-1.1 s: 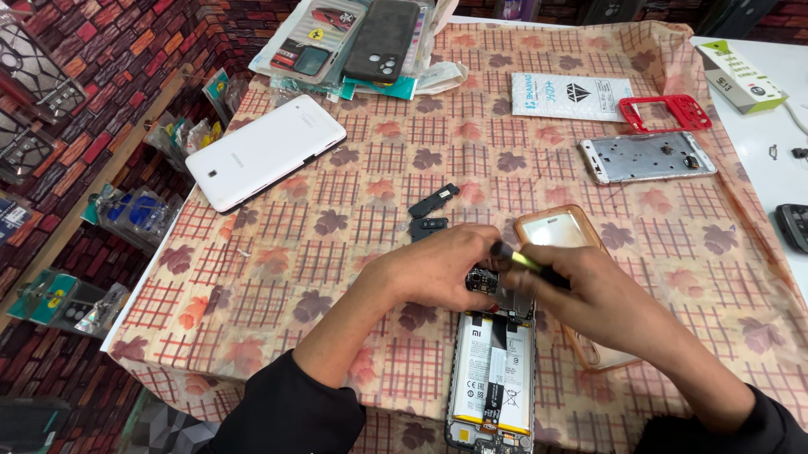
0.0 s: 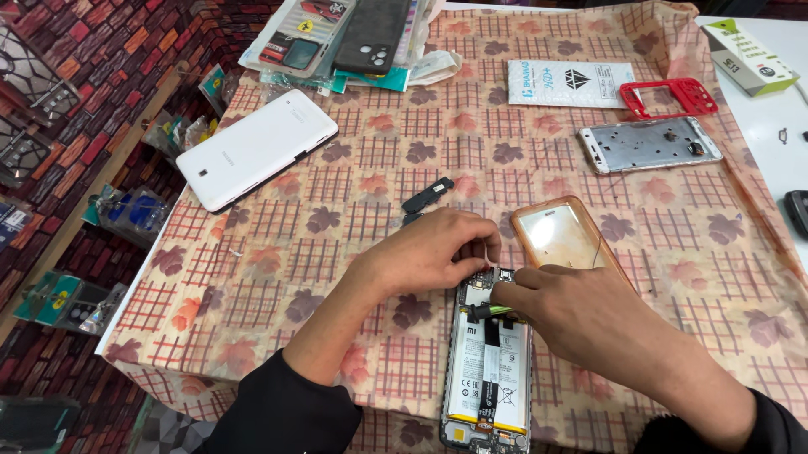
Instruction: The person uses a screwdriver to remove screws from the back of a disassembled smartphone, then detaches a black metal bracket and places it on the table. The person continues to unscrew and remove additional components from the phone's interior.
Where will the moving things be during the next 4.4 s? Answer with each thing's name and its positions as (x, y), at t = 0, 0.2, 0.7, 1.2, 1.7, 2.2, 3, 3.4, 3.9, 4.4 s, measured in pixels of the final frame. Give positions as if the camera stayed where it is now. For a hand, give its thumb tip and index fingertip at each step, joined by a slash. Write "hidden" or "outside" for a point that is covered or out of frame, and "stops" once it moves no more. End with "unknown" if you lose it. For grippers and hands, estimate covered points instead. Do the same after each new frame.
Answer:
green and black screwdriver: (502, 311) (501, 312) (526, 304) (529, 259) (528, 261) (527, 261) (534, 251) (522, 280) (524, 293) (539, 265)
phone motherboard with metal shields: (486, 289) (486, 289) (486, 289) (486, 289) (486, 289) (500, 295) (467, 254) (436, 210) stops
white phone battery with yellow edges: (489, 372) (489, 372) (489, 372) (489, 372) (489, 372) (489, 372) (489, 372) (489, 372) (489, 372) (491, 339)
left hand: (482, 268)/(486, 256) (485, 257)/(485, 247) (485, 255)/(485, 243) (466, 279)/(462, 265) (463, 272)/(456, 264) (465, 276)/(459, 255) (450, 221)/(437, 205) (409, 193)/(397, 175) (472, 241)/(468, 232) (499, 264)/(507, 260)
right hand: (533, 316)/(502, 300) (537, 319)/(502, 292) (525, 326)/(511, 300) (529, 268)/(529, 251) (527, 269)/(528, 252) (525, 271)/(529, 252) (535, 263)/(534, 244) (508, 296)/(500, 274) (515, 321)/(506, 294) (528, 286)/(516, 274)

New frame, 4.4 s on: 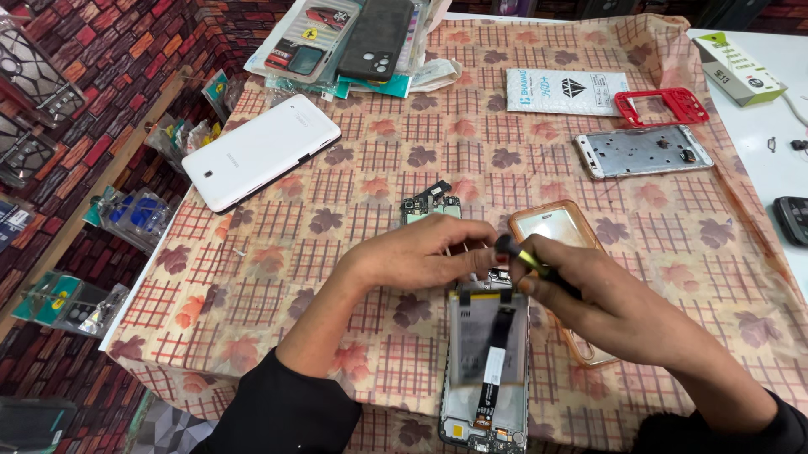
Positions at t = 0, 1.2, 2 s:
green and black screwdriver: (535, 264) (504, 345) (508, 301)
opened black smartphone chassis: (486, 362) (485, 358) (488, 292)
white phone battery with yellow edges: (489, 337) (418, 238) (419, 238)
left hand: (497, 263)/(504, 259) (420, 181)/(412, 182) (429, 195)/(418, 186)
right hand: (525, 284)/(513, 272) (499, 380)/(470, 349) (521, 303)/(481, 284)

